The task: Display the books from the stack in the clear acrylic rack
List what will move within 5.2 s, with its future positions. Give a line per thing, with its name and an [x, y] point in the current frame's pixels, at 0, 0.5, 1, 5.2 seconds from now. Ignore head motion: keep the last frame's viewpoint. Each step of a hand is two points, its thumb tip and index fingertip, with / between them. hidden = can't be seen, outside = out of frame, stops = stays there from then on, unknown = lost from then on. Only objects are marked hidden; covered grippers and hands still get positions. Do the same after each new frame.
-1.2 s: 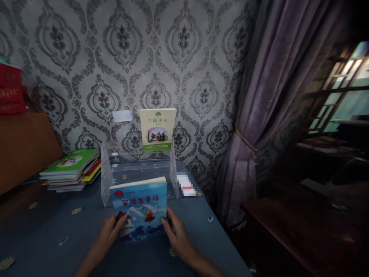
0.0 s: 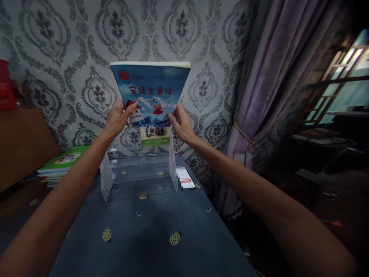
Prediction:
blue Andersen's Fairy Tales book: [150, 96] [153, 107] [154, 115] [154, 124]
left hand: [137, 103]/[134, 104] [142, 112]/[141, 112] [143, 119]/[142, 120] unknown
right hand: [167, 112]/[166, 106] [166, 119]/[165, 116] unknown

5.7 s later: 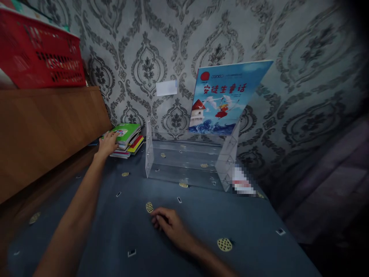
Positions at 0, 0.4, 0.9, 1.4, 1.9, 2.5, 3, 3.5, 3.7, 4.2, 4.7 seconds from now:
green Journey to the West book: [122, 132] [121, 133] [122, 133] [121, 132] [121, 132] [119, 134] [116, 140] [112, 157] [113, 175] [116, 183] [120, 191]
left hand: [117, 144]/[120, 134] [120, 142]/[125, 135] [119, 142]/[121, 134] [119, 135]/[118, 134] [120, 139]/[121, 134] [118, 141]/[122, 135] [115, 151]/[119, 144] [111, 179]/[117, 166] [108, 202]/[119, 185] [111, 195]/[108, 193] [122, 205]/[116, 206]

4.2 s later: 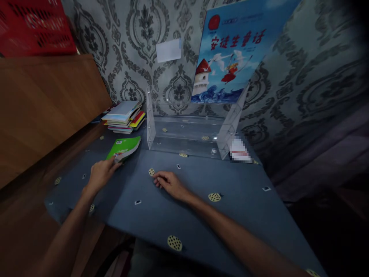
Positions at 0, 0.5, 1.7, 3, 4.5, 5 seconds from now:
green Journey to the West book: [121, 152] [124, 158] [150, 183] [151, 186] [149, 184] [145, 188]
left hand: [119, 163]/[116, 162] [129, 170]/[123, 172] [158, 207]/[156, 203] [156, 207]/[153, 211] [160, 213]/[157, 201] [141, 217]/[143, 207]
right hand: [157, 179]/[152, 180] [155, 177]/[151, 177] [169, 186]/[164, 186] [171, 202]/[163, 198] [171, 211]/[166, 212] [144, 242]/[144, 239]

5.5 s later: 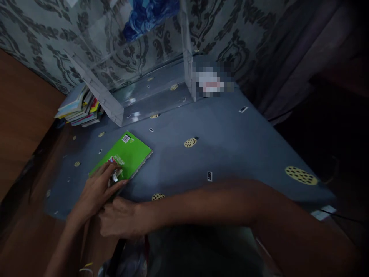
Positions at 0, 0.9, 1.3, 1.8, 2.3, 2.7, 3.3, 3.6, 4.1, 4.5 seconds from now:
green Journey to the West book: [121, 161] [121, 160] [122, 157] [121, 158] [122, 158] [122, 158] [120, 159] [116, 161] [108, 166] [109, 167]
left hand: [126, 179]/[122, 170] [140, 166]/[138, 157] [136, 163]/[137, 155] [141, 166]/[139, 157] [141, 167]/[140, 158] [141, 167]/[140, 158] [140, 167]/[140, 157] stops

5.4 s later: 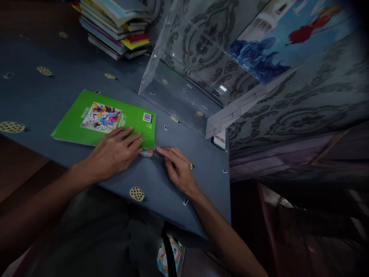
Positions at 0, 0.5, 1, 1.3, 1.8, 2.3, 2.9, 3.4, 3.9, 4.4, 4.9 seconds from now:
green Journey to the West book: [108, 120] [108, 119] [109, 119] [108, 120] [109, 122] [117, 122] [164, 140] [180, 148] [177, 147] [175, 146] [171, 152]
left hand: [139, 148]/[144, 143] [140, 148]/[145, 142] [138, 150]/[145, 143] [138, 150]/[145, 143] [139, 152]/[143, 141] [97, 124]/[95, 111] [143, 136]/[144, 126] [176, 176]/[184, 167] [168, 188]/[181, 173] [156, 157]/[165, 142] [153, 162]/[165, 142]
right hand: [166, 157]/[153, 148] [166, 157]/[154, 146] [163, 158]/[149, 152] [161, 161]/[146, 155] [161, 162]/[146, 153] [160, 162]/[146, 154] [190, 189]/[178, 178] [201, 202]/[189, 187] [199, 199]/[190, 188] [194, 163]/[193, 152] [199, 151]/[197, 150]

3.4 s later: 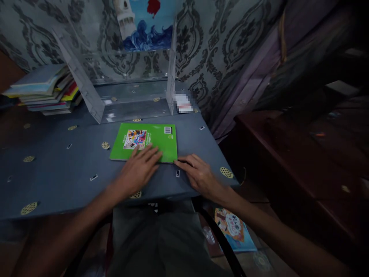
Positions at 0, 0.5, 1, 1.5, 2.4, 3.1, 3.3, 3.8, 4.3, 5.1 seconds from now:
green Journey to the West book: [145, 142] [145, 142] [146, 142] [147, 148] [138, 151] [141, 155] [134, 154] [128, 137] [147, 136] [146, 137]
left hand: [155, 163]/[160, 152] [158, 175]/[162, 157] [135, 160]/[137, 144] [137, 165]/[138, 145] [123, 172]/[127, 156] [131, 161]/[135, 154] [128, 162]/[130, 150] [153, 159]/[154, 136] [151, 138]/[130, 113] [121, 108]/[131, 115]
right hand: [187, 167]/[171, 163] [185, 166]/[171, 164] [168, 143]/[164, 136] [167, 132]/[167, 132] [165, 146]/[161, 139] [161, 150]/[160, 145] [156, 153]/[154, 146] [99, 142]/[108, 102] [146, 94]/[151, 93] [170, 85]/[164, 94]

